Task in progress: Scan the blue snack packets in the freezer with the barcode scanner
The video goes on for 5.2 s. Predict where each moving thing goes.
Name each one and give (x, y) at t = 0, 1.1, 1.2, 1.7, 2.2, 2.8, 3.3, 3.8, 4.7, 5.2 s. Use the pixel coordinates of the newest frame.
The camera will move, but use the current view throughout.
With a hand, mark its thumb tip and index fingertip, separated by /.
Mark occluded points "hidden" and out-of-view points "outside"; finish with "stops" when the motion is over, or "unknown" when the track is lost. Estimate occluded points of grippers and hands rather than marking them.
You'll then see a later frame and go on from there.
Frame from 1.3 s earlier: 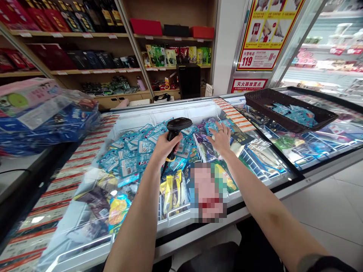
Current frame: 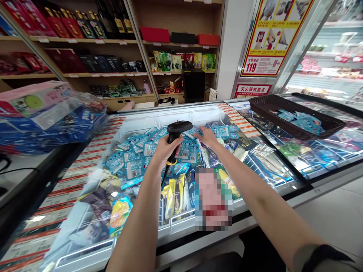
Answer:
black barcode scanner: (179, 129) (192, 136) (192, 136) (193, 137) (193, 137) (190, 135) (179, 130) (170, 128) (175, 129) (188, 137)
blue snack packet: (196, 134) (215, 129) (215, 129) (215, 130) (216, 130) (217, 129) (220, 132) (222, 133) hidden hidden
left hand: (185, 139)/(181, 141) (195, 148)/(192, 149) (195, 148)/(193, 150) (195, 149)/(192, 152) (195, 149)/(192, 152) (193, 146)/(189, 147) (184, 141)/(179, 145) (178, 137)/(174, 140) (182, 139)/(177, 143) (192, 147)/(188, 149)
right hand: (195, 134)/(199, 128) (220, 132)/(220, 133) (220, 132)/(220, 133) (220, 132)/(221, 133) (220, 132)/(221, 133) (223, 132)/(226, 131) (226, 135)/(228, 130) (212, 138)/(212, 134) (216, 132)/(222, 133) (219, 130)/(225, 133)

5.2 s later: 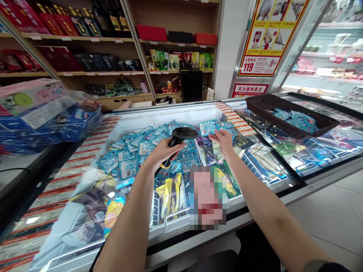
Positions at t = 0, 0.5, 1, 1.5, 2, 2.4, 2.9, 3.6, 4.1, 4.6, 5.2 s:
black barcode scanner: (183, 135) (185, 136) (183, 135) (180, 134) (172, 130) (168, 129) (177, 132) (184, 137) (185, 138) (185, 138) (172, 130)
blue snack packet: (209, 128) (209, 127) (213, 127) (221, 131) (221, 132) (221, 132) hidden hidden hidden hidden hidden
blue snack packet: (189, 161) (189, 161) (189, 161) (189, 161) (189, 161) (189, 162) (200, 136) (206, 129) (207, 129) (207, 129) (222, 130)
left hand: (186, 146)/(182, 148) (187, 148)/(181, 153) (187, 146)/(181, 149) (183, 144)/(180, 145) (178, 140)/(172, 145) (175, 139)/(170, 141) (181, 143)/(177, 146) (186, 150)/(181, 153) (187, 151)/(182, 154) (187, 150)/(183, 152) (177, 141)/(172, 144)
right hand: (215, 129)/(220, 132) (215, 129)/(220, 132) (220, 128)/(224, 130) (228, 132)/(233, 128) (211, 136)/(213, 133) (192, 158)/(194, 150) (210, 133)/(211, 134) (216, 130)/(218, 128) (217, 129)/(219, 126) (217, 129)/(219, 127) (228, 131)/(232, 127)

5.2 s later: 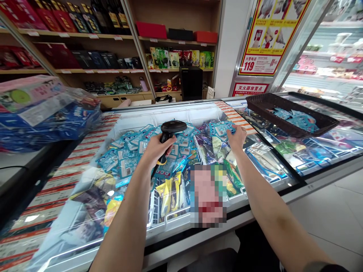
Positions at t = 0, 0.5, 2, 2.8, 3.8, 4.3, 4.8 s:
black barcode scanner: (172, 128) (164, 126) (178, 131) (184, 133) (180, 130) (174, 129) (168, 131)
blue snack packet: hidden hidden (205, 131) (205, 131) (212, 128) (222, 131) (220, 130)
left hand: (178, 139)/(173, 142) (171, 137)/(167, 140) (181, 142)/(178, 144) (188, 144)/(184, 146) (186, 141)/(181, 144) (180, 141)/(174, 142) (174, 142)/(167, 141)
right hand: (229, 130)/(232, 126) (219, 133)/(221, 128) (207, 135)/(210, 131) (207, 134)/(209, 131) (216, 132)/(219, 124) (219, 137)/(225, 131) (224, 134)/(224, 127)

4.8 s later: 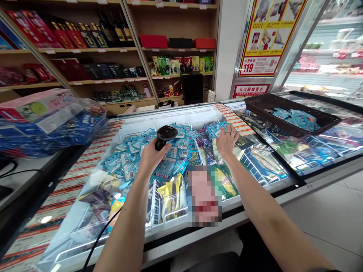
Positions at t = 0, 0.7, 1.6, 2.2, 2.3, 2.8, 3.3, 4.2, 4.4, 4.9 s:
black barcode scanner: (166, 134) (165, 136) (162, 136) (164, 136) (164, 135) (166, 136) (166, 136) (174, 140) stops
blue snack packet: hidden hidden (186, 143) (186, 143) (186, 143) (189, 143) (194, 138) (201, 133) (201, 133) (207, 130)
left hand: (171, 145)/(165, 144) (168, 145)/(164, 150) (165, 144)/(161, 150) (166, 145)/(162, 150) (166, 145)/(162, 151) (168, 145)/(164, 150) (169, 145)/(165, 150) (176, 149)/(170, 153) stops
right hand: (220, 136)/(221, 129) (186, 143)/(191, 135) unknown

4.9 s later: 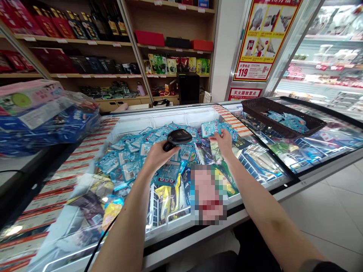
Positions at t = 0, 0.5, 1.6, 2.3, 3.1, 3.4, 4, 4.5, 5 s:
black barcode scanner: (178, 138) (177, 138) (173, 136) (166, 134) (170, 135) (177, 138) (182, 142) (179, 140) (179, 139)
blue snack packet: (210, 129) (221, 132) (221, 132) (223, 135) hidden hidden hidden hidden hidden
blue snack packet: hidden hidden hidden (189, 138) (203, 132) (203, 135) (204, 136) (207, 135) (225, 141)
left hand: (180, 147)/(174, 151) (179, 147)/(172, 151) (175, 145)/(169, 149) (170, 142)/(165, 148) (173, 144)/(168, 149) (178, 148)/(172, 151) (182, 151)/(175, 153) (181, 149)/(174, 152) (180, 149)/(173, 152)
right hand: (214, 132)/(218, 133) (224, 136)/(232, 129) (215, 135)/(221, 127) (192, 135)/(194, 134) (210, 131)/(213, 133) (210, 135)/(212, 136) (210, 135)/(211, 134) (214, 132)/(215, 131) (232, 134)/(231, 132)

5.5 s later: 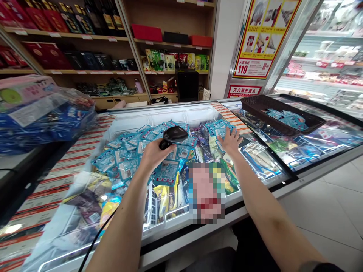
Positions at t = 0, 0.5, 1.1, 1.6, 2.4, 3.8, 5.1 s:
black barcode scanner: (174, 135) (171, 134) (173, 135) (180, 140) (181, 141) (177, 137) (171, 133)
blue snack packet: hidden (190, 139) (196, 135) (201, 134) (201, 135) (216, 130) (215, 130)
left hand: (176, 145)/(170, 148) (173, 143)/(168, 146) (175, 144)/(169, 147) (180, 150)/(173, 152) (182, 151)/(175, 152) (178, 146)/(171, 148) (173, 143)/(167, 146)
right hand: (220, 137)/(229, 128) (200, 139)/(201, 132) (199, 138)/(203, 131) (208, 135)/(210, 133) (208, 135)/(209, 132) (218, 134)/(220, 130) (200, 137)/(205, 136)

